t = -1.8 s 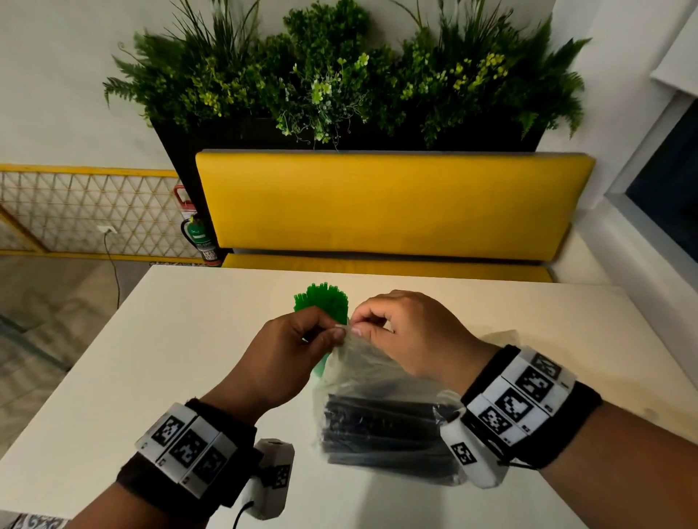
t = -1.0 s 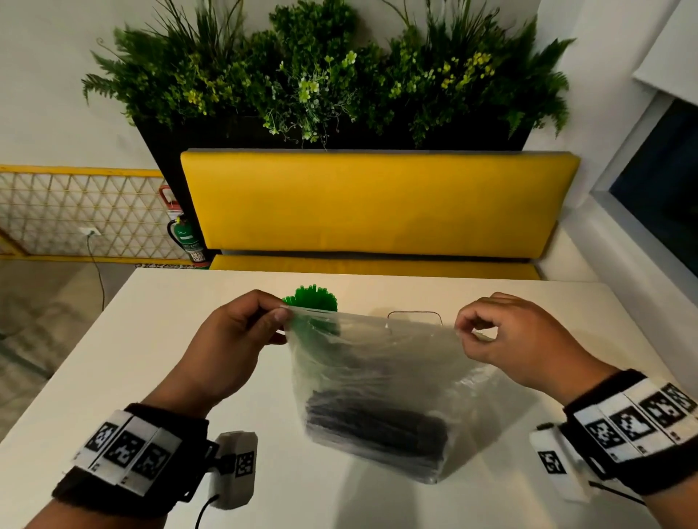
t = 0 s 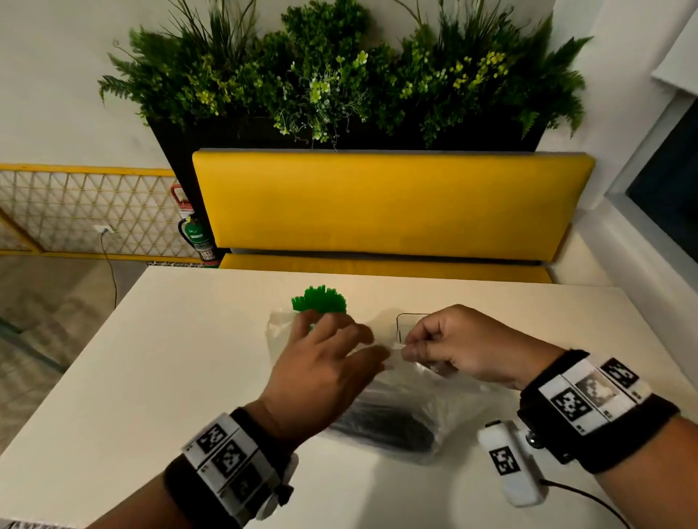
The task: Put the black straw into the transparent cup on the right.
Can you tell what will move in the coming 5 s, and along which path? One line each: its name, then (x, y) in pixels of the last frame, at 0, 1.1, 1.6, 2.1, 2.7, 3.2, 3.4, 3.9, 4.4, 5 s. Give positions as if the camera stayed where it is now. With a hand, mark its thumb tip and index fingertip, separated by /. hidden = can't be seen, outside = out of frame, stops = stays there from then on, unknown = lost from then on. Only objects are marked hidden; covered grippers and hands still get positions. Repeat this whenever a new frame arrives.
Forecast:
clear plastic zip bag: (387, 401) (325, 349) (407, 414) (393, 396) (387, 408) (398, 414) (395, 409) (399, 408) (396, 397) (385, 408)
left hand: (382, 366)/(383, 351) (457, 362)/(458, 335) (450, 361)/(440, 361) (369, 350)/(358, 353) (318, 367)/(325, 359) (391, 384)/(398, 356) (390, 358)/(387, 360) (378, 364)/(387, 365) (332, 366)/(343, 362) (338, 358)/(333, 367)
right hand: (404, 358)/(407, 358) (461, 367)/(458, 338) (464, 371)/(464, 338) (481, 372)/(487, 374) (404, 375)/(407, 372) (414, 363)/(400, 354) (417, 367)/(402, 356) (420, 358)/(407, 357) (434, 337)/(423, 352) (366, 363)/(368, 360)

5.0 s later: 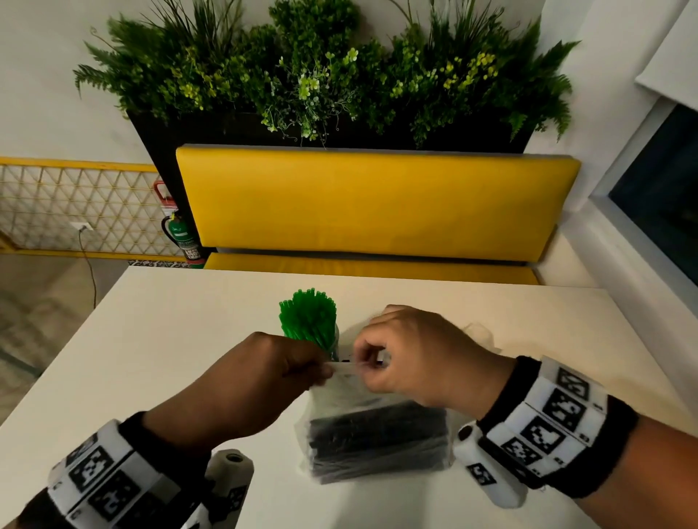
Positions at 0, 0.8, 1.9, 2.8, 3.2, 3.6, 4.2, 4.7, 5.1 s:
clear plastic zip bag: (376, 420) (376, 400) (407, 451) (392, 479) (416, 467) (413, 467) (401, 447) (384, 435) (393, 437)
bunch of wrapped black straws: hidden hidden hidden (418, 441) (413, 434) (420, 433) (402, 299) (427, 330) (426, 335)
left hand: (327, 368)/(322, 377) (336, 343)/(341, 314) (399, 434)/(394, 434) (421, 452)/(417, 436) (424, 443)/(422, 430) (421, 453)/(426, 436) (421, 278)/(414, 277) (420, 357)/(402, 322) (416, 332)/(409, 317)
right hand: (357, 373)/(359, 370) (381, 369)/(400, 355) (412, 395)/(407, 373) (451, 444)/(417, 413) (429, 437)/(407, 401) (453, 426)/(424, 418) (450, 410)/(418, 377) (441, 412)/(413, 374) (444, 411)/(411, 378)

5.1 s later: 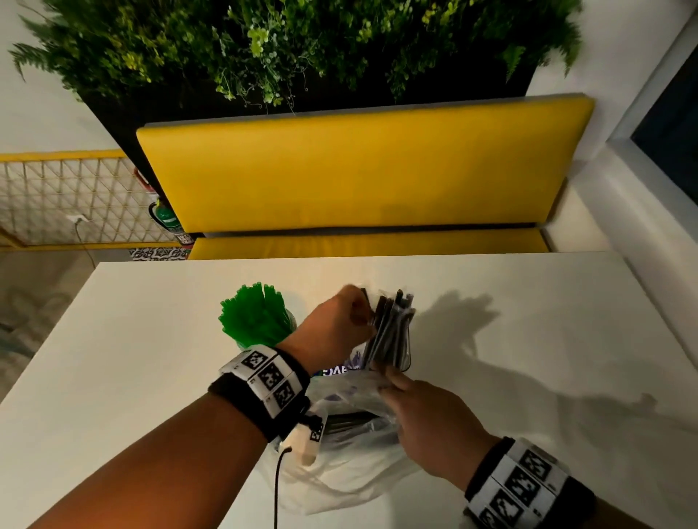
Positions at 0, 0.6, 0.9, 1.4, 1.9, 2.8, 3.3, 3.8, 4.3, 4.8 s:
clear plastic zip bag: (344, 449) (295, 470) (311, 478) (315, 432) (329, 428) (350, 445) (352, 443) (347, 449) (354, 481) (326, 448)
bunch of wrapped black straws: hidden hidden hidden hidden (384, 453) (276, 262) (357, 320) hidden hidden hidden
left hand: (374, 328)/(365, 311) (340, 279)/(344, 288) (373, 361)/(379, 375) (373, 454)/(377, 431) (365, 444)/(396, 437) (307, 235)/(295, 231) (373, 314)/(339, 266) (380, 298)/(384, 278) (367, 455)/(366, 431) (393, 470)/(382, 467)
right hand: (403, 417)/(369, 380) (339, 441)/(327, 414) (370, 433)/(337, 399) (387, 445)/(361, 412) (419, 453)/(371, 426) (418, 415)/(363, 381) (419, 426)/(377, 378) (418, 425)/(378, 375) (399, 443)/(355, 401) (400, 456)/(358, 444)

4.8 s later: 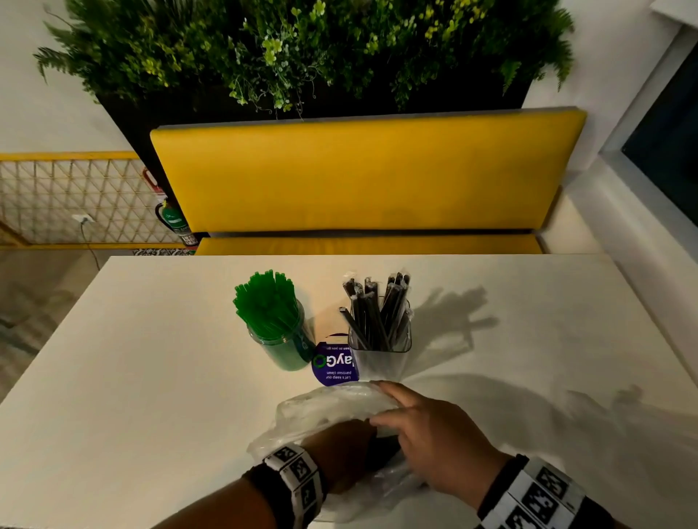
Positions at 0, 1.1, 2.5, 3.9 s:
clear plastic zip bag: (333, 420) (361, 451) (349, 412) (346, 431)
bunch of wrapped black straws: (382, 449) (385, 411) hidden hidden
left hand: (395, 445)/(384, 445) (375, 436)/(391, 405) (408, 297)/(409, 246) (395, 437)/(396, 426)
right hand: (402, 428)/(363, 417) (437, 411)/(414, 419) (409, 398)/(382, 371) (388, 466)/(388, 415)

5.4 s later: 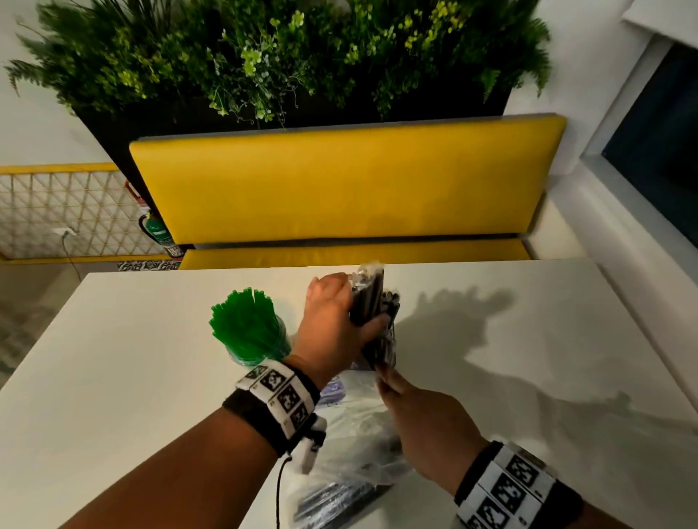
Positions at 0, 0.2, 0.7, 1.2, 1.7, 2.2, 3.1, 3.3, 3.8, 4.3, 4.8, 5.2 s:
clear plastic zip bag: (351, 442) (350, 439) (346, 439) (343, 446) (345, 455) (327, 452) (318, 433) (317, 424) (378, 460) (357, 441) (344, 482) (344, 482)
bunch of wrapped black straws: (338, 502) (338, 502) (338, 502) (338, 502) (338, 502) (354, 515) (395, 429) (393, 427) (346, 403) (177, 291) (223, 298) (323, 288)
left hand: (386, 317)/(365, 297) (384, 330)/(359, 292) (357, 265)/(328, 198) (404, 336)/(408, 283) (384, 323)/(388, 296) (378, 478)/(375, 474) (368, 457)/(365, 450) (361, 431)/(360, 430) (358, 444)/(350, 432) (221, 283)/(211, 259) (274, 299)/(268, 277) (346, 276)/(337, 269)
right hand: (415, 425)/(378, 373) (416, 423)/(379, 371) (420, 420)/(378, 371) (414, 423)/(377, 371) (410, 432)/(370, 381) (393, 471)/(353, 417) (393, 451)/(381, 434) (398, 452)/(393, 440) (449, 457)/(446, 462) (467, 445)/(466, 431) (375, 453)/(363, 430) (370, 393)/(365, 373)

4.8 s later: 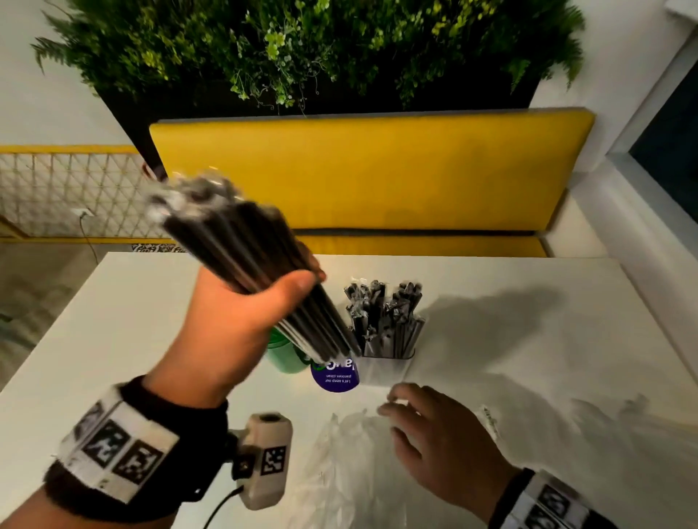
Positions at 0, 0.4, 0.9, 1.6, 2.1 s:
bunch of wrapped black straws: (262, 273) (349, 273) (368, 306) hidden hidden
left hand: (309, 277)/(304, 256) (371, 262)/(362, 254) (399, 332)/(381, 286) (425, 316)/(432, 282) (422, 333)/(429, 297)
right hand: (392, 438)/(381, 416) (387, 380)/(382, 361) (388, 361)/(382, 358) (385, 362)/(390, 369) (388, 354)/(385, 350)

